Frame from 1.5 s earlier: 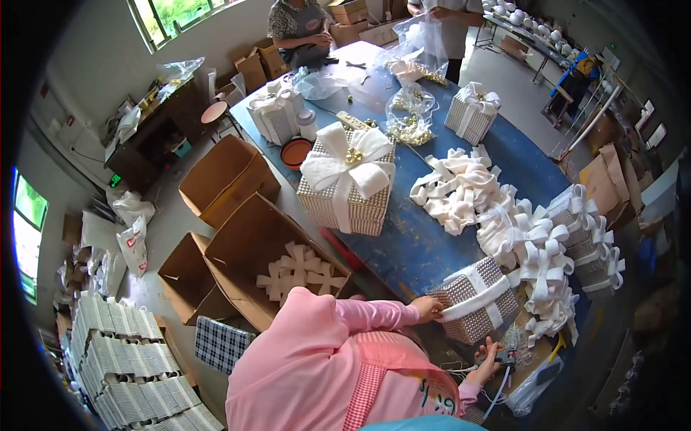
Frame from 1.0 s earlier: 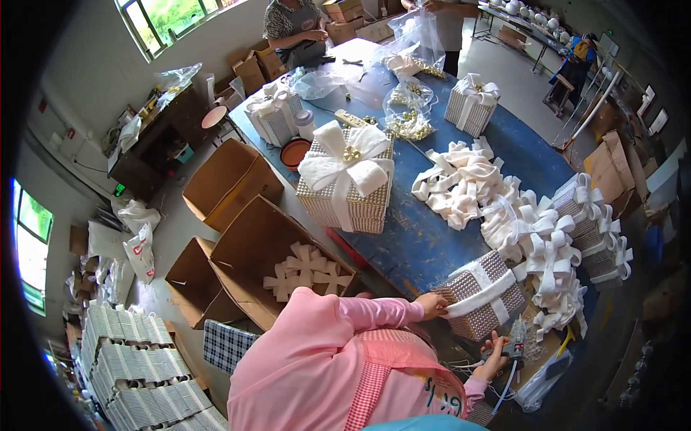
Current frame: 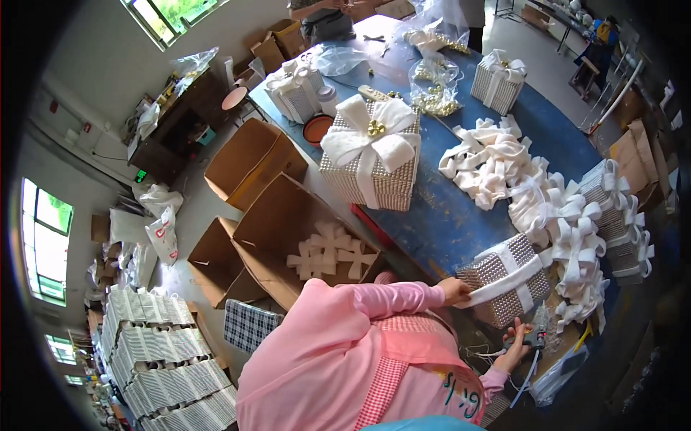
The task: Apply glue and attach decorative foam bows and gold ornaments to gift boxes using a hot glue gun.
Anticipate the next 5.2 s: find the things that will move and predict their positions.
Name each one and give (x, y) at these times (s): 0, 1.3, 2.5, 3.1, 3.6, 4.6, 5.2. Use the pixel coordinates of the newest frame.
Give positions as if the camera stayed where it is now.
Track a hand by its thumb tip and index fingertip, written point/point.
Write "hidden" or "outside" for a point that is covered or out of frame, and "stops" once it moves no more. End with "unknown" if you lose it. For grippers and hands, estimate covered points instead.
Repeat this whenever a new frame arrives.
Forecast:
hot glue gun: (537, 331) (547, 317) (560, 324) (592, 335) (599, 308) (602, 309) (610, 299)
white ribbon strip: (507, 282) (554, 252) (598, 262) (596, 263) (593, 256) (597, 253) (601, 251)
left hand: (469, 298)/(468, 295) (572, 249)/(569, 247) (596, 253)/(609, 261) (614, 244)/(619, 243) (619, 232)/(610, 230) (621, 227)/(614, 226) (627, 223)/(626, 222)
right hand: (525, 324)/(527, 324) (533, 324)/(535, 327) (545, 334)/(546, 328) (571, 346)/(574, 336) (580, 319)/(587, 315) (582, 320)/(587, 316) (592, 310)/(594, 305)

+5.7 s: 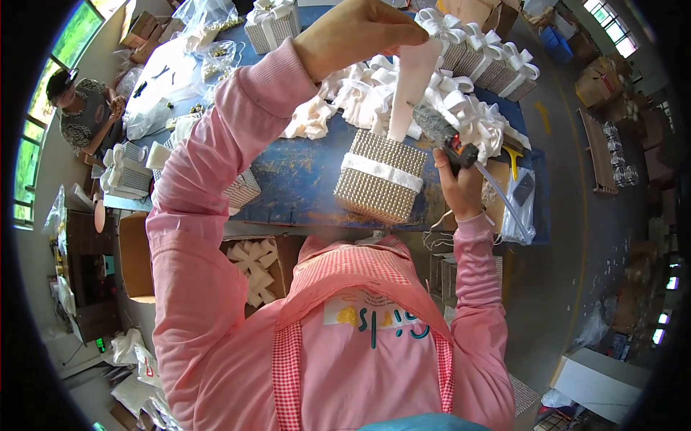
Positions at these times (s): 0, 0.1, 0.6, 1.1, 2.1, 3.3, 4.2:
silver beaded gift box: (380, 177) (380, 177) (380, 177) (380, 177) (380, 177) (380, 177) (379, 160)
hot glue gun: (444, 135) (439, 139) (439, 140) (421, 149) (433, 184) (397, 224) (430, 137)
white ribbon strip: (412, 86) (414, 85) (414, 82) (416, 83) (371, 191) (373, 182) (372, 154)
left hand: (408, 36)/(416, 37) (410, 37)/(416, 38) (422, 32)/(424, 36) (424, 37)/(425, 41) (351, 269)/(353, 270) (358, 253)/(357, 250) (361, 205)/(360, 205)
right hand: (436, 154)/(444, 154) (432, 154)/(439, 157) (432, 156)/(437, 160) (416, 159)/(422, 166) (415, 194)/(427, 192) (403, 220)/(401, 212) (423, 151)/(431, 143)

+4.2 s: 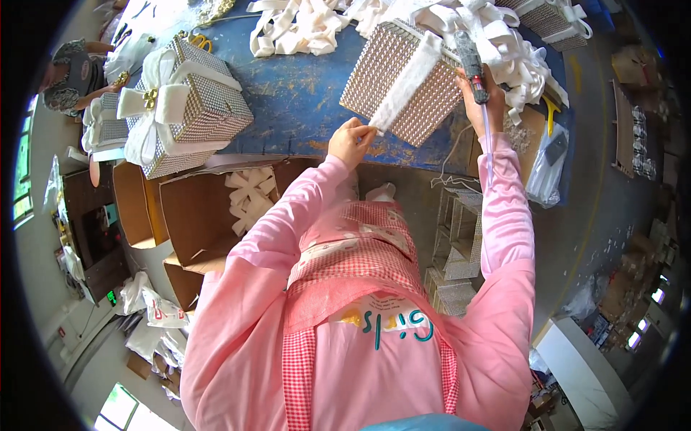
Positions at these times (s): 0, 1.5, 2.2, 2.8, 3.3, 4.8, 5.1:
silver beaded gift box: (403, 83) (388, 89) (392, 96) stops
hot glue gun: (471, 65) (427, 142) (439, 140) (462, 141) (463, 147) (478, 124) (478, 122)
white ribbon strip: (407, 83) (391, 82) (403, 90) stops
left hand: (375, 135)/(373, 133) (396, 103)/(409, 77) (405, 147)/(408, 106) (428, 74)/(428, 46) (429, 91)/(427, 57) (399, 60)/(398, 56) (400, 59)/(399, 57)
right hand: (460, 80)/(471, 72) (422, 149)/(425, 138) (423, 143)/(430, 133) (437, 146)/(441, 143) (438, 149)/(443, 144) (448, 101)/(459, 106) (449, 100)/(462, 105)

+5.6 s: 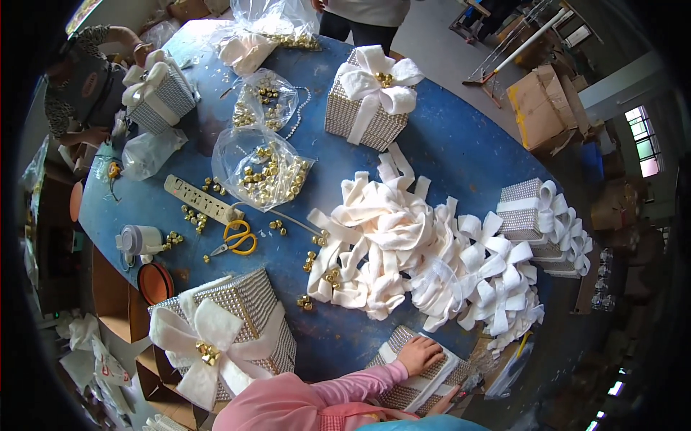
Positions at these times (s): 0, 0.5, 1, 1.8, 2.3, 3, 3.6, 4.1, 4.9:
hot glue gun: (466, 388) (468, 385) (467, 387) hidden hidden (465, 389) (467, 385) (481, 398) (516, 389)
gold bell cluster: (384, 79) (384, 79) (384, 79) (384, 79) (383, 78) (447, 117) (505, 237) (513, 300) (489, 379)
left hand: (441, 356)/(439, 350) (438, 350)/(437, 345) (437, 350)/(436, 345) (368, 69)/(369, 67) (376, 80)/(376, 73) (436, 112)/(444, 106) (497, 236)/(508, 219) (506, 304)/(518, 285) (488, 392)/(496, 381)

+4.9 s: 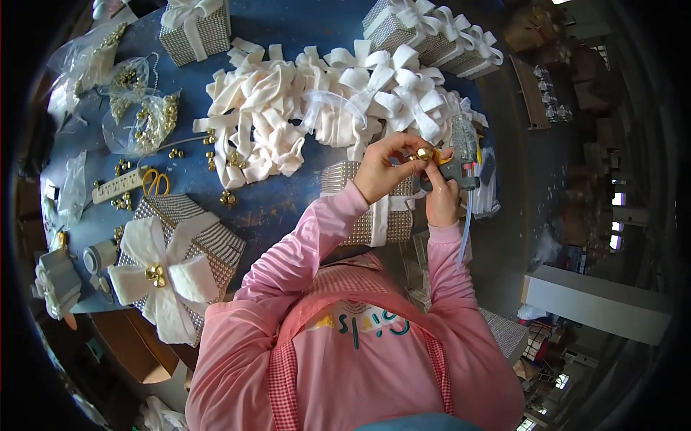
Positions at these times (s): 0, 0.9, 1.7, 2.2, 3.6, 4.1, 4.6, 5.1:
hot glue gun: (463, 154) (453, 164) (449, 172) (442, 169) (438, 180) (453, 175) (448, 177) (440, 171)
gold bell cluster: (421, 155) (412, 167) (413, 176) (417, 179) (408, 180) (399, 176) (398, 177) (391, 176)
left hand: (424, 164)/(423, 147) (400, 162)/(408, 154) (398, 175)/(408, 168) (401, 181)/(411, 174) (399, 187)/(399, 172) (402, 189)/(397, 165) (399, 189)/(393, 167) (385, 183)/(387, 168)
right hand: (430, 161)/(431, 156) (429, 170)/(426, 166) (427, 177)/(426, 177) (422, 180)/(423, 175) (408, 191)/(410, 176) (416, 185)/(424, 176) (416, 184)/(423, 177) (409, 184)/(415, 179)

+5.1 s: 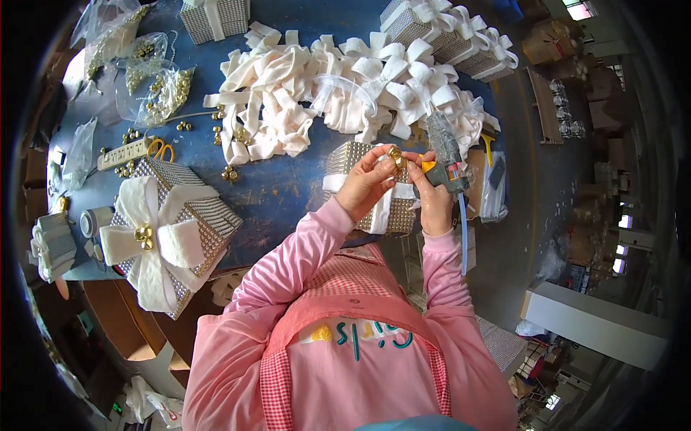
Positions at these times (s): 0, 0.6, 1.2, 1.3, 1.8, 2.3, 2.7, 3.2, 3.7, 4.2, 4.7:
hot glue gun: (447, 154) (453, 163) (440, 161) (443, 159) (448, 166) (441, 153) (440, 148) (451, 155) (442, 177) stops
gold bell cluster: (396, 157) (400, 160) (398, 165) (399, 166) (398, 171) (391, 161) (336, 130) (268, 70) (261, 74) (242, 73) (240, 87)
left hand: (389, 163)/(393, 149) (396, 170)/(396, 151) (399, 174)/(396, 156) (400, 174)/(397, 158) (399, 177)/(397, 163) (378, 163)/(382, 151) (330, 126)/(335, 121) (264, 69)/(266, 65) (255, 75)/(256, 71) (234, 76)/(235, 73) (226, 84)/(230, 79)
right hand: (414, 165)/(421, 161) (420, 172)/(423, 166) (406, 171)/(413, 165) (412, 170)/(417, 165) (415, 177)/(420, 172) (409, 167)/(405, 154) (417, 155)/(418, 149) (438, 161)/(439, 159) (428, 183)/(433, 183) (408, 169)/(414, 168) (422, 180)/(428, 181)

